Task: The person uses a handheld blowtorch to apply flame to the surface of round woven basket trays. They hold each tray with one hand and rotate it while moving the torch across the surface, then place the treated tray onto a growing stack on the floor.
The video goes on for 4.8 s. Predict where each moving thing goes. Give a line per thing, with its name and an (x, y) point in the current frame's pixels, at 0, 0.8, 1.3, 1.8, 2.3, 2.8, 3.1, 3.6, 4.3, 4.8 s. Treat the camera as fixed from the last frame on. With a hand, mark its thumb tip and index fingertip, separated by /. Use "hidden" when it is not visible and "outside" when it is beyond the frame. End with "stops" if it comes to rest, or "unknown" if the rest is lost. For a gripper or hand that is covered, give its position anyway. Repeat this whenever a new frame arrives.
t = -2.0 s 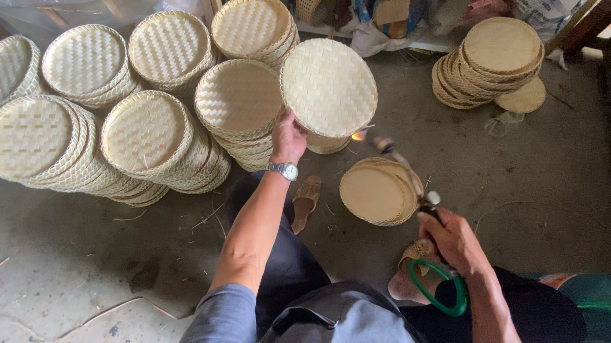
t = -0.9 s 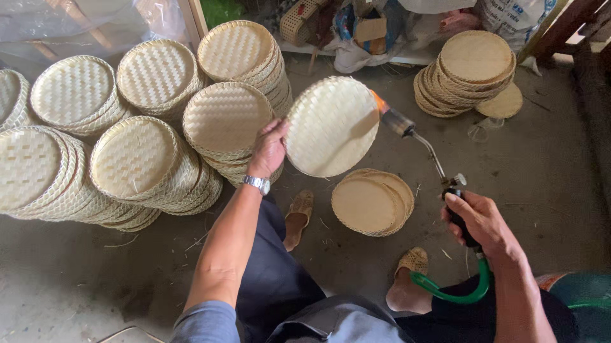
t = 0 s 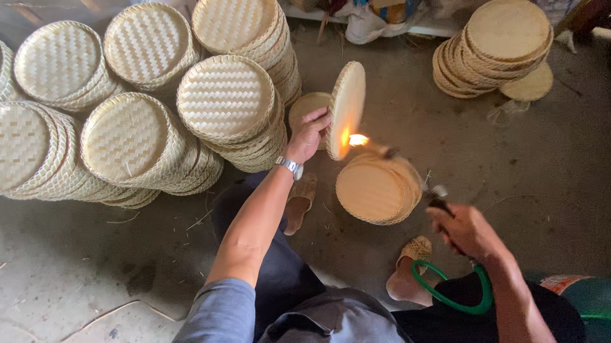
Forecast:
gas blowtorch with green hose: (428, 191) (453, 141) (458, 140) (468, 143) (464, 143) (469, 144) (461, 155) (428, 187) (440, 178) (446, 175)
round woven bamboo tray: (347, 111) (372, 112) (346, 93) (316, 102) (305, 109) stops
round woven bamboo tray: (368, 193) (368, 193) (368, 193) (368, 193) (375, 192) (365, 178) (352, 109) (329, 76) (330, 94) (339, 106)
left hand: (329, 117)/(332, 110) (341, 124)/(347, 120) (337, 118)/(338, 112) (315, 139)/(314, 119) (337, 196)/(332, 189) (342, 188)/(335, 181) (329, 139)/(320, 132) (300, 116)/(290, 107) (295, 128)/(287, 115) (297, 127)/(290, 111)
right hand: (432, 211)/(438, 232) (455, 155)/(457, 172) (461, 155)/(462, 174) (474, 161)/(475, 178) (468, 160)/(469, 178) (474, 165)/(476, 184) (463, 174)/(464, 193) (430, 205)/(433, 225) (441, 197)/(443, 219) (448, 192)/(451, 215)

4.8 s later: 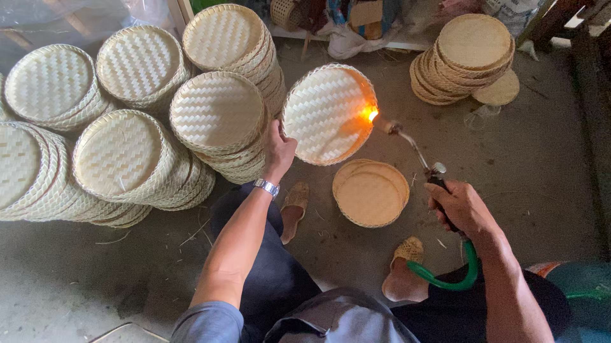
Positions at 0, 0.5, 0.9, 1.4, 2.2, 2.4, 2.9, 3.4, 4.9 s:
gas blowtorch with green hose: (428, 171) (425, 171) (424, 170) (424, 169) (416, 199) (443, 185) (442, 157) (434, 162) (412, 174)
round woven bamboo tray: (328, 114) (328, 130) (330, 140) (332, 143) (336, 125) (340, 117) (372, 150) (368, 201) (348, 134)
left hand: (289, 137)/(283, 123) (286, 139)/(283, 120) (289, 140)/(289, 121) (292, 141)/(293, 124) (299, 143)/(293, 127) (314, 154)/(312, 139) (348, 199)/(340, 179) (327, 167)/(331, 159) (308, 146)/(306, 142)
right hand: (431, 185)/(435, 206) (429, 186)/(434, 207) (429, 185)/(432, 206) (427, 185)/(430, 205) (421, 214)/(422, 232) (431, 204)/(431, 215) (416, 177)/(423, 180) (422, 192)/(429, 192) (414, 194)/(417, 212)

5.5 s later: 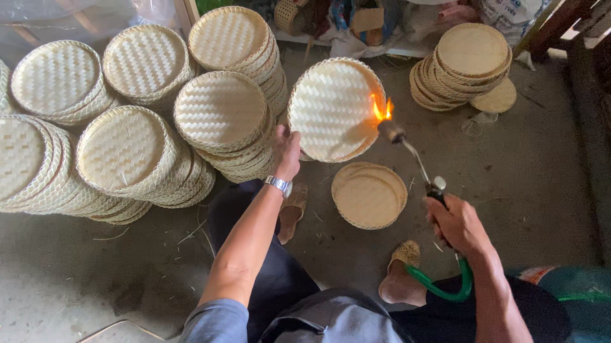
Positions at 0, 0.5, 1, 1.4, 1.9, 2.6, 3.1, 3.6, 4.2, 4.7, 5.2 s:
gas blowtorch with green hose: (428, 183) (435, 162) (399, 217) (422, 168) (414, 175) (404, 185) (431, 178) (422, 190) (405, 202) (409, 218) (428, 205)
round woven bamboo tray: (337, 110) (339, 120) (334, 111) (356, 146) (344, 193) (328, 144) (339, 138) (343, 139) (344, 130) (319, 113) (325, 108)
left hand: (297, 132)/(294, 130) (299, 137)/(297, 133) (299, 135)/(297, 129) (314, 148)/(314, 126) (345, 200)/(351, 185) (311, 140)/(311, 150) (314, 133)/(318, 130) (314, 139)/(317, 140) (310, 135)/(315, 132) (281, 128)/(285, 122) (278, 125)/(281, 119)
right hand: (430, 203)/(433, 222) (438, 180)/(440, 201) (411, 232)/(415, 251) (429, 186)/(431, 205) unknown

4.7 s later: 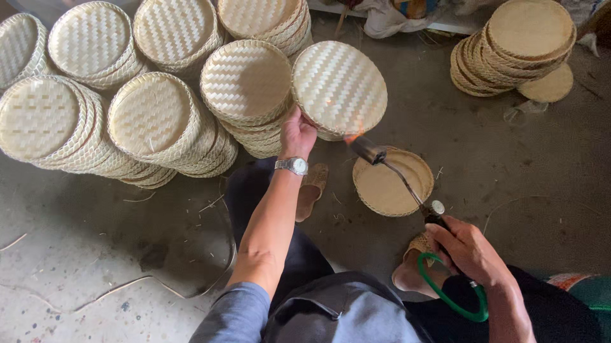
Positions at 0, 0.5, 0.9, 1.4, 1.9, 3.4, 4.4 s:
gas blowtorch with green hose: (423, 208) (447, 196) (461, 193) (470, 194) (483, 187) (466, 186) (502, 153)
round woven bamboo tray: (339, 89) (346, 83) (349, 80) (349, 83) (351, 103) (365, 125) (332, 113)
left hand: (297, 103)/(301, 97) (294, 100)/(298, 94) (289, 92)/(295, 84) (285, 79)/(294, 72) (295, 82)/(301, 78) (351, 115)/(355, 112) (331, 128)/(306, 129)
right hand: (433, 221)/(438, 241) (453, 214)/(454, 238) (472, 210)/(469, 233) (482, 208)/(478, 231) (495, 203)/(484, 222) (473, 202)/(475, 226) (504, 170)/(503, 187)

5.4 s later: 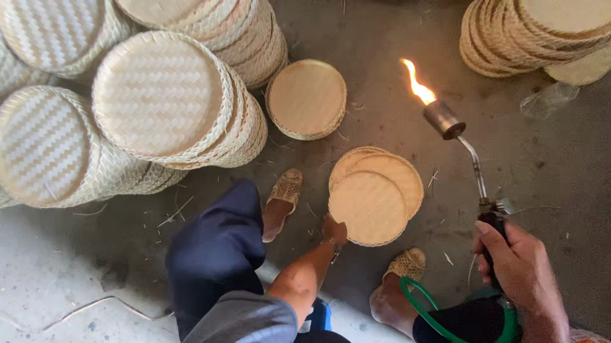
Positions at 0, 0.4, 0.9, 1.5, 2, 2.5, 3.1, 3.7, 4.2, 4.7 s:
gas blowtorch with green hose: (484, 200) (487, 207) (507, 244) (381, 271) (404, 259) (432, 249) (438, 251) (441, 245) (416, 239) (402, 247)
round woven bamboo tray: (368, 208) (364, 211) (333, 112) (268, 77) (280, 89) (294, 107) (305, 128) (305, 145) (308, 158) (315, 162)
left hand: (344, 219)/(336, 213) (341, 216)/(339, 216) (294, 134)/(295, 129) (242, 128)/(243, 119) (243, 132)/(246, 122) (251, 139)/(251, 133) (259, 140)/(257, 138) (259, 146)/(254, 146) (264, 148)/(260, 143) (270, 150)/(268, 142)
right hand: (485, 226)/(481, 248) (485, 232)/(481, 256) (495, 271)/(484, 283) (382, 300)/(390, 313) (402, 285)/(409, 299) (426, 276)/(436, 300) (434, 273)/(441, 299) (438, 266)/(441, 293) (416, 262)/(421, 287) (393, 270)/(395, 290)

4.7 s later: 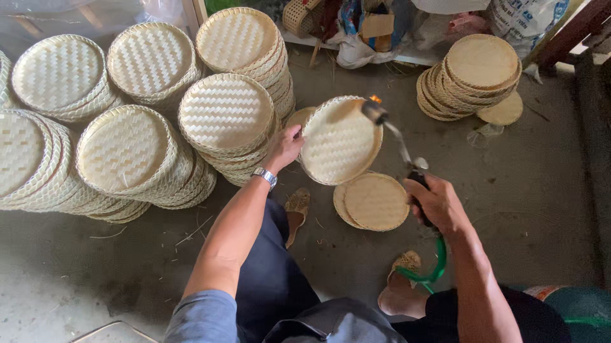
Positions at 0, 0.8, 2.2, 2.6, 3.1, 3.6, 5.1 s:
gas blowtorch with green hose: (411, 167) (450, 171) (428, 195) (421, 199) (409, 212) (422, 195) (421, 197)
round woven bamboo tray: (340, 140) (363, 112) (350, 161) (339, 150) (328, 111) (331, 122) (344, 158)
left hand: (305, 138)/(301, 134) (328, 149)/(329, 145) (323, 151)/(323, 142) (310, 150)/(309, 146) (294, 130)/(293, 128) (296, 135)/(293, 125) (314, 147)/(315, 128)
right hand: (408, 183)/(411, 199) (433, 184)/(432, 193) (437, 213)/(428, 212) (419, 215)/(423, 233) (414, 227)/(419, 244) (422, 211)/(427, 229) (422, 212)/(429, 234)

